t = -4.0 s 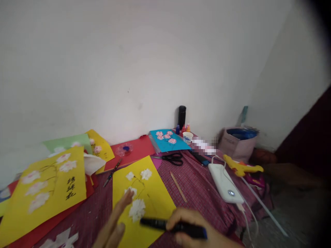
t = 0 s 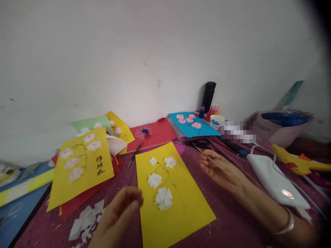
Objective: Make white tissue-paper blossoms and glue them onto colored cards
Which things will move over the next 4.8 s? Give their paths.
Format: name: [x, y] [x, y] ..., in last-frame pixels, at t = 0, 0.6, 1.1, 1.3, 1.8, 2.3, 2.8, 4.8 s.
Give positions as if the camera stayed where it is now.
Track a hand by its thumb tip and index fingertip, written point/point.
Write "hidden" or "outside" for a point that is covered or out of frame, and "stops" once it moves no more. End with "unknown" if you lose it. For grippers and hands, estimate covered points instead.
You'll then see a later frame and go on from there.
yellow card with white tissue blossoms: [168, 193] [169, 182] [166, 178] [165, 177] [168, 181] [167, 185] [159, 189] [159, 189]
flat wooden stick: [209, 158] [205, 155] [206, 153] [206, 152] [208, 159] [210, 167] stops
slim black brush pen: [135, 154] [135, 154] [135, 154] [135, 154] [135, 154] [135, 154] hidden [234, 185]
left hand: [132, 194]/[133, 188] [144, 173]/[145, 172] [148, 178]/[150, 178] [146, 178]/[148, 177] [146, 182]/[139, 171] [146, 188]/[154, 187] [143, 191]/[153, 187] [111, 197]/[118, 196]
right hand: [210, 159]/[207, 155] [193, 150]/[190, 152] [197, 147]/[193, 148] [196, 148]/[192, 148] [205, 160]/[199, 160] [165, 147]/[164, 149] [131, 150]/[131, 151] [220, 178]/[220, 190]

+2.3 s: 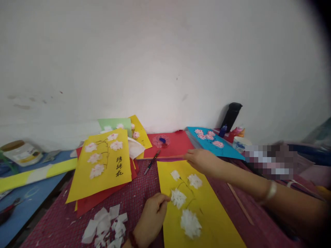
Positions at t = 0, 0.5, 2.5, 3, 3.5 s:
yellow card with white tissue blossoms: [195, 205] [188, 208] [188, 208] [198, 214] [193, 212]
slim black brush pen: [152, 163] hidden [316, 235] [278, 217] [278, 214]
left hand: [165, 202]/[173, 202] [162, 205]/[172, 202] [130, 203]/[134, 204] [172, 225]/[168, 246] outside
right hand: [189, 161]/[187, 163] [152, 157]/[151, 158] [265, 213]/[265, 227] [250, 211]/[240, 209] [250, 207]/[248, 209]

